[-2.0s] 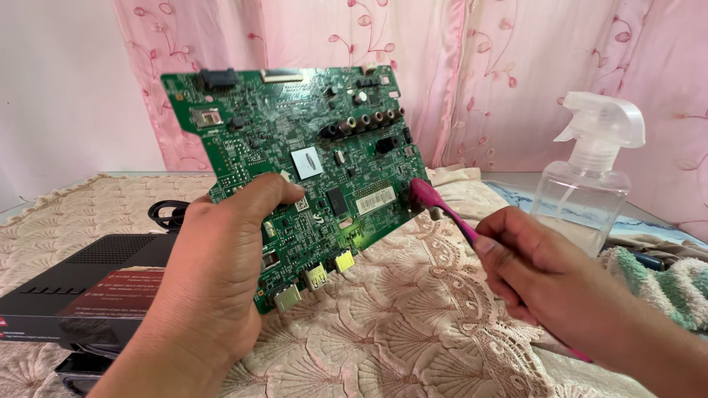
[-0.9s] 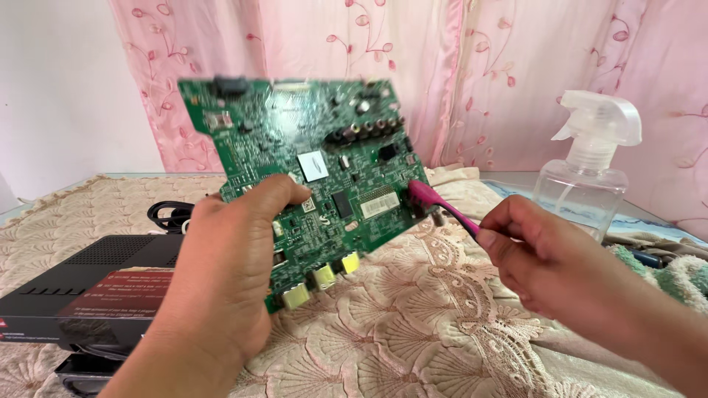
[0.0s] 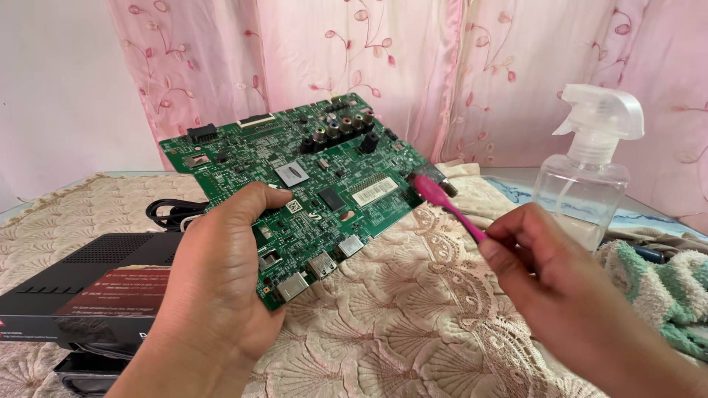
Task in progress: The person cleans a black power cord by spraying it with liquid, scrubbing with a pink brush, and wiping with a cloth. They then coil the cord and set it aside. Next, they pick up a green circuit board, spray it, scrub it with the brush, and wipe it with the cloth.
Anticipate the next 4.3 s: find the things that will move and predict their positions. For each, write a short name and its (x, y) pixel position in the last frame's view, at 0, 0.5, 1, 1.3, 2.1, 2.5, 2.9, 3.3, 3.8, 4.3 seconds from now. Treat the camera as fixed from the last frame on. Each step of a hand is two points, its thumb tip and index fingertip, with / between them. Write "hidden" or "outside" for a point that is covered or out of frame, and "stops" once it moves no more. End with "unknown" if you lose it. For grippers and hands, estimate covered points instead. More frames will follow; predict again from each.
green circuit board: (297, 190) (298, 188) (297, 182) (284, 178) (329, 182) (316, 187) (315, 186) (314, 169) (343, 177) (337, 197)
pink toothbrush: (498, 252) (506, 234) (494, 243) (500, 282) (440, 314) stops
green and white striped towel: (658, 290) (658, 290) (658, 290) (658, 290) (591, 270) (471, 283) (473, 286) (475, 279) (483, 288) (491, 298)
left hand: (281, 194)/(279, 190) (282, 187)/(288, 188) (282, 185)/(288, 187) (281, 185)/(287, 185) (322, 195)/(329, 193) (305, 202)/(296, 207) (304, 197)/(307, 196) (307, 177)/(305, 173) (335, 190)/(342, 187) (330, 208)/(338, 208)
right hand: (486, 252)/(496, 247) (500, 230)/(502, 239) (475, 242)/(484, 242) (483, 270)/(491, 270) (550, 189)/(555, 193) (433, 194)/(427, 185) (458, 167)/(445, 171) (444, 169)/(432, 172) (468, 174)/(460, 176) (450, 185)/(444, 196)

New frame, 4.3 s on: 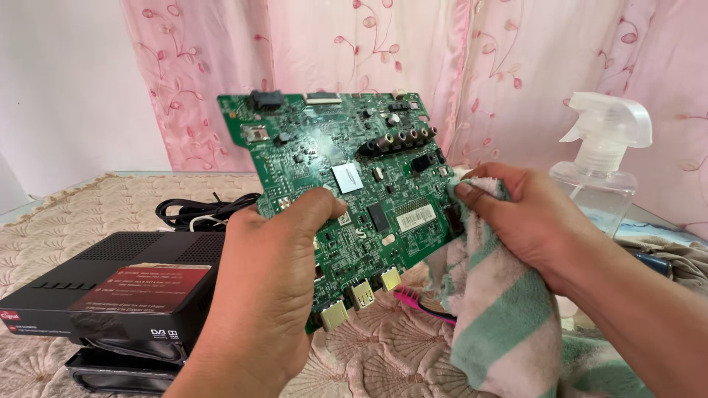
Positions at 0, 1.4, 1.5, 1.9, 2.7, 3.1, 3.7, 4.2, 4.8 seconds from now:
green circuit board: (343, 193) (336, 196) (339, 192) (331, 183) (322, 192) (317, 177) (350, 176) (321, 133) (319, 123)
green and white striped towel: (498, 298) (480, 291) (484, 285) (468, 283) (513, 289) (499, 276) (488, 306) (445, 308) (474, 293)
left hand: (335, 205)/(343, 205) (326, 196)/(331, 190) (325, 196)/(330, 190) (313, 184)/(320, 183) (296, 194)/(300, 193) (295, 186)/(305, 182) (278, 136)/(320, 159) (403, 180)/(403, 177) (389, 189)/(392, 174)
right hand: (455, 185)/(448, 195) (474, 172)/(470, 181) (494, 168)/(482, 177) (473, 173)/(472, 150) (544, 173)/(514, 178) (537, 166)/(513, 164) (479, 190)/(457, 208) (455, 192)/(428, 213) (433, 206)/(427, 190)

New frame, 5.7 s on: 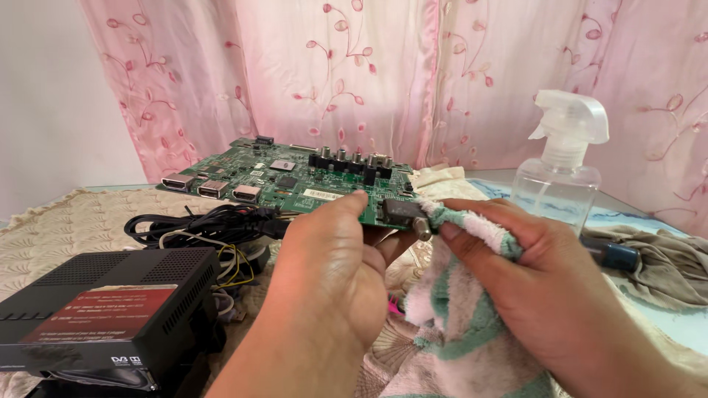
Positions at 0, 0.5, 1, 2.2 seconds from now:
green circuit board: (290, 177) (281, 165) (296, 171) (295, 191)
green and white striped towel: (465, 315) (484, 319) (485, 320) (479, 328)
left hand: (354, 185)/(367, 186) (359, 185)/(368, 186) (412, 205)/(425, 194) (423, 223)/(429, 229)
right hand: (445, 241)/(430, 218) (490, 227)/(470, 227) (460, 225)/(453, 218) (461, 232)/(457, 233)

